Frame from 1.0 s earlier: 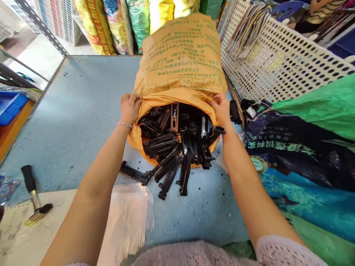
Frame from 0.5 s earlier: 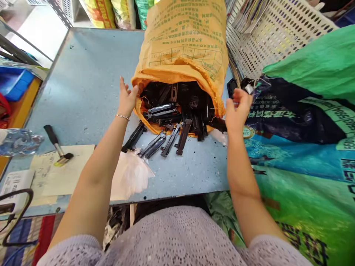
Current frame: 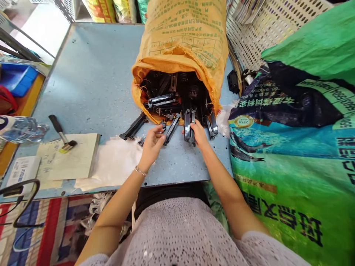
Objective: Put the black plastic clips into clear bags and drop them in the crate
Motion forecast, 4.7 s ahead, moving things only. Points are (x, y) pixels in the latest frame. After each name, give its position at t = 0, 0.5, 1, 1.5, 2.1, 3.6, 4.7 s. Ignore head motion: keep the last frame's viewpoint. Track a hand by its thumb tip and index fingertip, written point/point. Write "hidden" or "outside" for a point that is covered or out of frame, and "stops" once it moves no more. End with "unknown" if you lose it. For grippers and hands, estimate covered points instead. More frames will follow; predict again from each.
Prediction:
black plastic clip set: hidden hidden hidden (169, 149) (167, 154) (181, 154) (181, 154)
black plastic clip set: hidden (177, 162) (186, 152) (196, 152) stops
left hand: (167, 136)/(165, 125) (181, 159)/(181, 153) (190, 163)/(186, 148) (163, 144)/(170, 143) (169, 148)/(169, 141) (170, 160)/(163, 148) (153, 148)/(155, 141)

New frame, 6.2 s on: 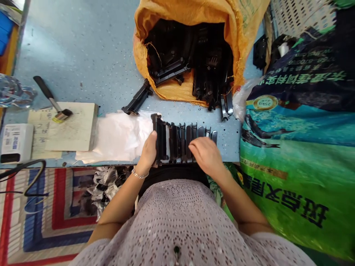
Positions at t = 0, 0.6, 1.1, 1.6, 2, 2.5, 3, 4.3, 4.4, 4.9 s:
black plastic clip set: (158, 137) (168, 136) (149, 132) (141, 129) (115, 129) (99, 120) (124, 110) (126, 127) (125, 128) (112, 133)
left hand: (156, 131)/(165, 137) (147, 138)/(152, 130) (133, 142)/(124, 132) (120, 141)/(116, 137) (109, 140)/(114, 140) (97, 151)/(89, 148) (118, 132)/(118, 126) (114, 138)/(112, 139) (113, 138)/(108, 138) (110, 142)/(96, 138)
right hand: (187, 147)/(188, 146) (167, 149)/(167, 134) (149, 141)/(149, 136) (142, 137)/(141, 132) (119, 134)/(118, 133) (103, 128)/(107, 127) (128, 119)/(126, 116) (133, 129)/(121, 133) (131, 130)/(121, 134) (121, 132)/(116, 137)

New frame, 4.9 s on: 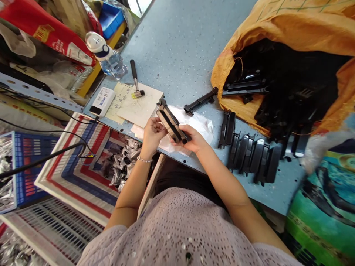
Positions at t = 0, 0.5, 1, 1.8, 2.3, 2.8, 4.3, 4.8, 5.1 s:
black plastic clip set: (172, 123) (184, 124) (168, 132) hidden hidden hidden hidden hidden hidden
black plastic clip set: (227, 129) (227, 129) (227, 129) (227, 129) (227, 129) (227, 129) (174, 131) (177, 125) (165, 146)
black plastic clip set: (201, 101) (201, 101) (201, 101) (201, 103) (188, 117) (195, 84) stops
clear plastic bag: (165, 135) (161, 130) (167, 128) hidden hidden hidden hidden hidden hidden
clear plastic bag: hidden hidden hidden hidden (168, 132) (173, 132) (165, 131) (175, 123) (169, 142)
left hand: (167, 130)/(158, 121) (152, 132)/(156, 120) (171, 157)/(180, 141) (151, 150)/(149, 155) (168, 132)/(167, 135) (164, 135)/(170, 133) (161, 134)/(160, 120) (175, 148)/(185, 131) (160, 161)/(166, 149)
right hand: (180, 125)/(173, 128) (186, 135)/(180, 129) (169, 144)/(168, 141) (192, 102)/(194, 100) (190, 128)/(188, 127) (195, 111)/(193, 109) (184, 141)/(183, 131) (179, 140)/(178, 133) (181, 164)/(170, 155)

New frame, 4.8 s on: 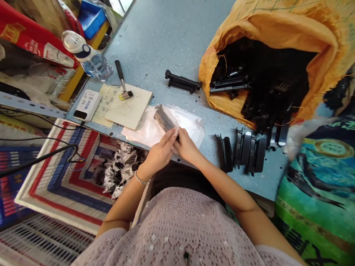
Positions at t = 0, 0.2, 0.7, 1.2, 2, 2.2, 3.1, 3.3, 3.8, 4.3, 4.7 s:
black plastic clip set: (168, 124) (157, 146) (94, 162) hidden hidden hidden hidden hidden hidden hidden hidden
black plastic clip set: (224, 153) (224, 153) (226, 156) (211, 142) (193, 119) (164, 120) (174, 121) (174, 137) (132, 179) hidden hidden
black plastic clip set: (242, 148) (242, 148) (242, 148) (242, 148) (242, 148) (242, 148) (242, 148) (242, 148) (242, 148) (229, 154) (199, 129)
clear plastic bag: (166, 122) (161, 141) (105, 157) hidden hidden hidden hidden hidden hidden hidden hidden
clear plastic bag: hidden hidden hidden hidden (167, 132) (163, 135) (157, 130) (164, 129) (140, 173) hidden hidden
left hand: (168, 147)/(177, 129) (153, 162)/(159, 149) (91, 162)/(92, 161) unknown
right hand: (172, 139)/(171, 132) (175, 162)/(162, 155) (239, 151)/(224, 140) (222, 152)/(222, 142) (197, 124)/(194, 125) (171, 125)/(170, 126) (180, 133)/(177, 130) (180, 139)/(178, 141) (195, 165)/(184, 157) (238, 152)/(234, 144) (201, 142)/(198, 138)

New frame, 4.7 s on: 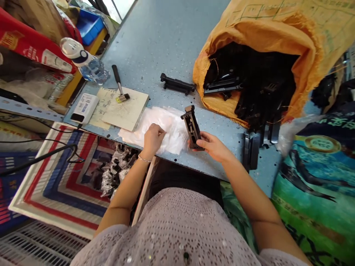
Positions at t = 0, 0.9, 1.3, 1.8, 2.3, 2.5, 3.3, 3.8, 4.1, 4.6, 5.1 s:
black plastic clip set: (192, 127) (167, 132) (161, 140) (120, 162) hidden hidden hidden hidden hidden hidden hidden
black plastic clip set: (251, 151) (251, 151) (251, 151) (255, 157) (216, 148) (210, 135) (172, 123) (166, 122) (163, 135) (143, 140) hidden
clear plastic bag: (168, 133) (159, 125) (159, 137) (124, 164) hidden hidden hidden hidden hidden hidden hidden
clear plastic bag: hidden hidden hidden hidden (163, 133) (169, 133) (158, 133) (151, 131) (150, 126) (148, 133) hidden
left hand: (166, 131)/(164, 133) (156, 141)/(165, 129) (163, 156)/(173, 143) (123, 164)/(123, 164) (155, 139)/(158, 138) (170, 131)/(169, 132) (155, 130)/(149, 125) (143, 134)/(150, 126) (146, 134)/(149, 116) (156, 163)/(164, 152) (122, 155)/(119, 152)
right hand: (195, 140)/(193, 137) (172, 134)/(169, 135) (170, 142)/(169, 139) (255, 147)/(246, 135) (221, 156)/(226, 146) (212, 143)/(213, 140) (178, 132)/(175, 129) (173, 128)/(171, 127) (174, 139)/(171, 136) (165, 151)/(161, 145) (172, 153)/(169, 151)

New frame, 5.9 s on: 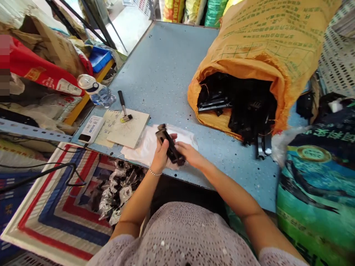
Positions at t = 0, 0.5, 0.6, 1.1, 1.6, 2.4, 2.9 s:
black plastic clip set: (170, 146) (213, 151) (213, 152) (243, 166) stops
black plastic clip set: hidden (218, 105) (218, 105) (213, 106) (208, 145) (213, 161) (213, 161)
black plastic clip set: hidden hidden hidden hidden (225, 107) (218, 124) (202, 146)
left hand: (164, 141)/(169, 135) (199, 138)/(201, 141) (203, 145)/(200, 138) (212, 148)/(205, 135) (207, 139)/(204, 135) (209, 140)/(205, 132) (200, 135)/(199, 138)
right hand: (176, 141)/(174, 148) (201, 163)/(201, 167) (208, 159)/(207, 166) (217, 116)/(219, 108) (210, 132)/(208, 139) (223, 130)/(217, 135) (205, 146)/(206, 150)

